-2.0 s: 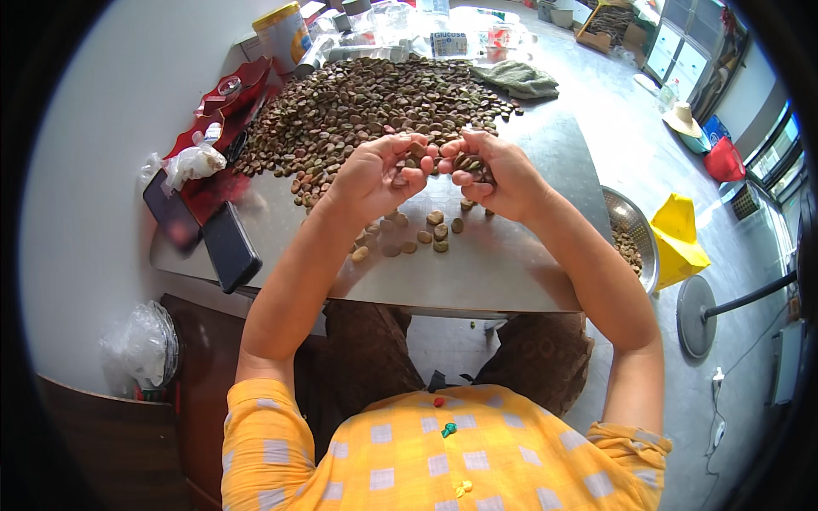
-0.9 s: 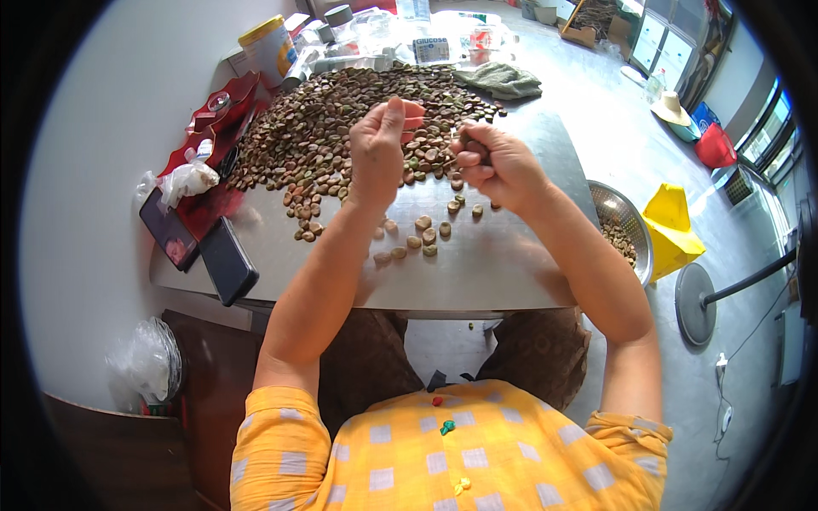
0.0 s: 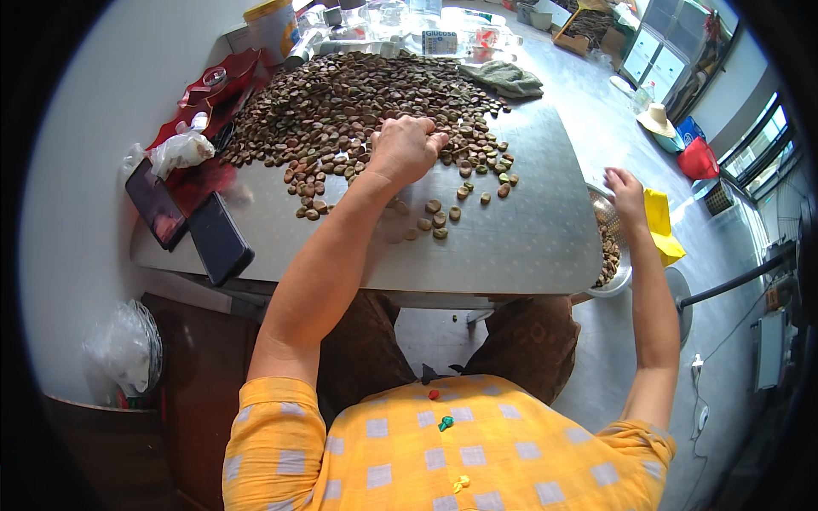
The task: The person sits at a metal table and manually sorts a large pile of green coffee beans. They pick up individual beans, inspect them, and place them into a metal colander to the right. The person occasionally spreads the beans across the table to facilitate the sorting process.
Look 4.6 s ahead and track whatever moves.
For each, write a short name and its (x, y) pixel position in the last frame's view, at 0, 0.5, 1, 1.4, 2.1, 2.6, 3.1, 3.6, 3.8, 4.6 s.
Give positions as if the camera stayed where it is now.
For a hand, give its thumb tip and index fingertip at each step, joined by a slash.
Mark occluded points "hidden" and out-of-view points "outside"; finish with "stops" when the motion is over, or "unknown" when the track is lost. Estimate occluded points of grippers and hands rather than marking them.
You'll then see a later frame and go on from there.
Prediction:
left hand: (447, 135)/(434, 135) (444, 137)/(444, 132) (452, 168)/(459, 156) (453, 166)/(451, 156) (468, 179)/(470, 168) (444, 135)/(445, 136) (427, 123)/(424, 125) (418, 149)/(412, 144) (413, 145)/(409, 142) (432, 135)/(432, 136)
right hand: (610, 173)/(604, 171) (466, 136)/(462, 135) (467, 166)/(465, 162) (468, 161)/(467, 156) (476, 138)/(477, 142) (465, 162)/(474, 157) (479, 114)/(477, 128) (463, 176)/(467, 171) (460, 172)/(468, 169) (446, 151)/(448, 153)

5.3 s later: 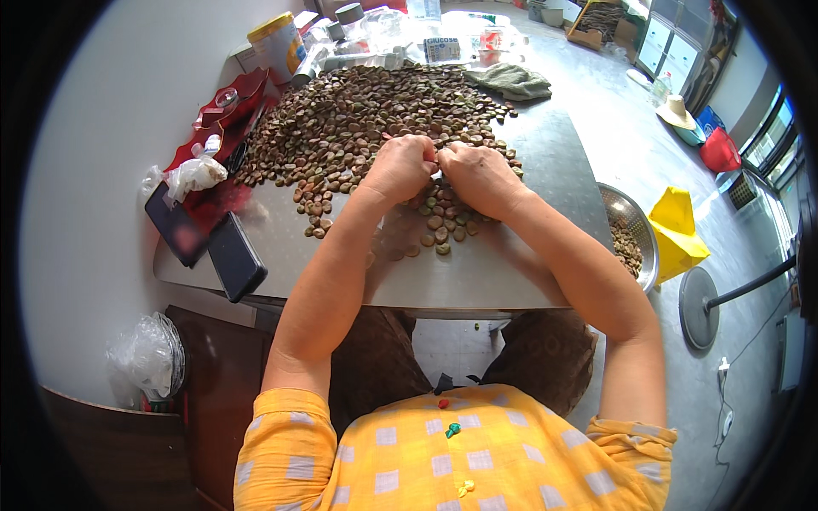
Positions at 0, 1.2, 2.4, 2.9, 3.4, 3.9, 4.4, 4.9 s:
left hand: (431, 165)/(429, 162) (440, 159)/(435, 152) (409, 110)/(418, 110) (426, 177)/(424, 168) (429, 174)/(419, 169) (435, 152)/(436, 151) (435, 179)/(430, 169) (438, 157)/(430, 159)
right hand: (453, 168)/(452, 165) (444, 173)/(444, 175) (452, 142)/(449, 151) (451, 200)/(452, 190) (461, 143)/(462, 151) (456, 171)/(463, 171) (470, 182)/(470, 178) (462, 165)/(467, 168)

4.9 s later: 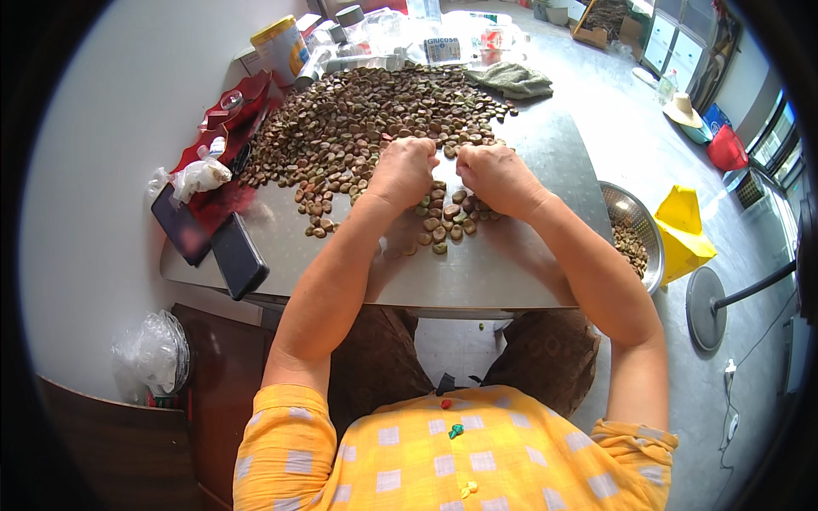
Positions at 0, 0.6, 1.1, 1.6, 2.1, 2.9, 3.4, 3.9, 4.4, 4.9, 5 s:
handful of brown beans: hidden (457, 174) (489, 158) (530, 141) (654, 239) hidden hidden hidden hidden hidden hidden
left hand: (438, 156)/(430, 159) (418, 104)/(458, 112) (500, 153)/(487, 121) (461, 126)/(460, 127) (451, 127)/(448, 125) (483, 149)/(477, 145) (454, 127)/(451, 127) (430, 258)/(412, 196) (420, 197)/(396, 151) (407, 198)/(381, 159) (428, 192)/(402, 149)
right hand: (461, 165)/(466, 167) (463, 129)/(447, 149) (471, 139)/(453, 135) (510, 103)/(515, 118) (651, 215)/(646, 218) (563, 202)/(560, 200) (553, 213)/(552, 210) (544, 224)/(547, 218) (532, 242)/(536, 199) (442, 193)/(449, 150) (435, 188)/(440, 150)

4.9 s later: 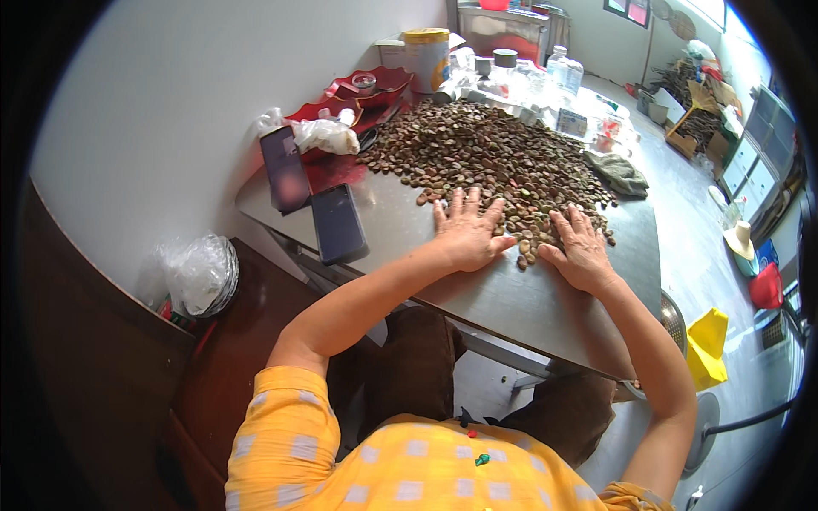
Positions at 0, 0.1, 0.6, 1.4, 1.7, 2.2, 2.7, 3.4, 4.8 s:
left hand: (513, 242)/(499, 200) (532, 244)/(521, 199) (568, 242)/(561, 225) (551, 229)/(555, 225) (543, 235)/(549, 230) (547, 215)/(547, 215) (551, 225)/(553, 223) (548, 205)/(545, 208) (536, 221)/(529, 215)
right hand: (540, 250)/(555, 215) (537, 243)/(549, 213) (574, 236)/(571, 222) (567, 235)/(568, 227) (566, 236)/(569, 231) (594, 218)/(585, 210) (570, 226)/(570, 220) (570, 218)/(575, 224) (568, 230)/(577, 230)

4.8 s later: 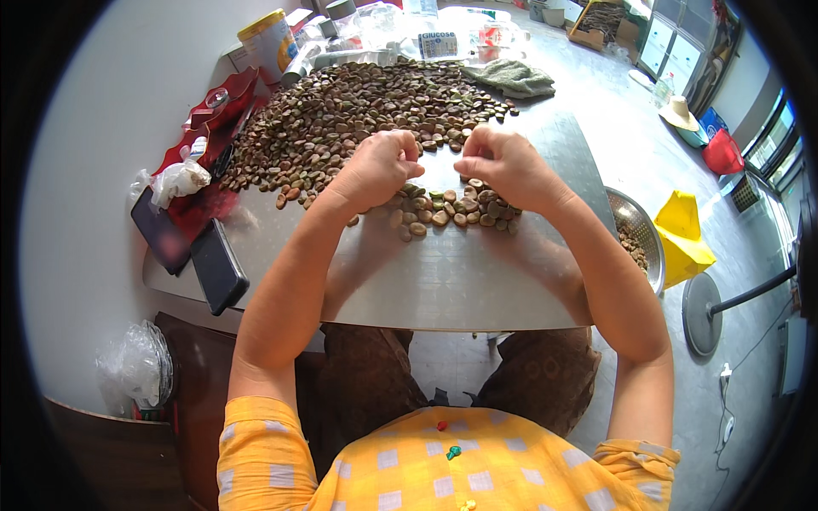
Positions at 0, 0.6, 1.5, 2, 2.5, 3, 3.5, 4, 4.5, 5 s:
small bunch of greenish-brown beans: hidden hidden hidden hidden hidden (416, 174) hidden hidden hidden (400, 154)
left hand: (419, 169)/(408, 165) (438, 195)/(438, 187) (442, 161)/(438, 172) (453, 180)/(455, 180) (445, 197)/(447, 191) (443, 146)/(443, 153) (414, 183)/(410, 174) (412, 184)/(408, 176) (412, 190)/(412, 181) (424, 172)/(415, 167)
right hand: (458, 164)/(472, 160) (468, 169)/(472, 163) (468, 145)/(473, 149) (470, 174)/(475, 170) (475, 188)/(478, 182) (457, 156)/(465, 165) (462, 197)/(467, 189) (463, 201)/(468, 189) (459, 201)/(464, 191) (454, 179)/(467, 174)

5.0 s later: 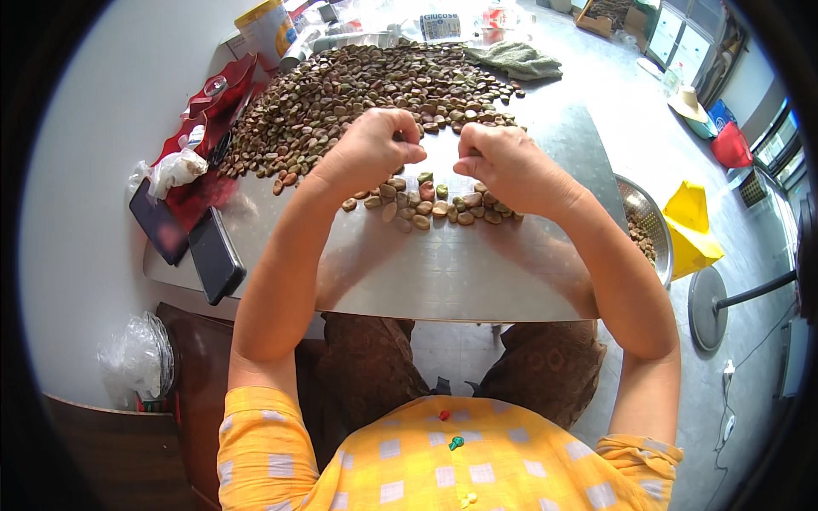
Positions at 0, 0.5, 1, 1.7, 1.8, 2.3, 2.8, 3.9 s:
handful of brown beans: hidden hidden hidden (473, 150) (468, 155) (458, 159) (538, 109) hidden
left hand: (425, 155)/(416, 150) (435, 143)/(439, 140) (421, 179)/(423, 176) (410, 107)/(418, 107) (397, 94)/(414, 98) (421, 90)/(456, 83) (417, 107)/(416, 102) (397, 90)/(397, 91)
right hand: (457, 162)/(470, 158) (445, 167)/(452, 167) (449, 191)/(452, 187) (467, 113)/(448, 135) (469, 113)/(442, 136) (457, 114)/(444, 136) (521, 78)/(524, 85) (491, 231)/(518, 164)

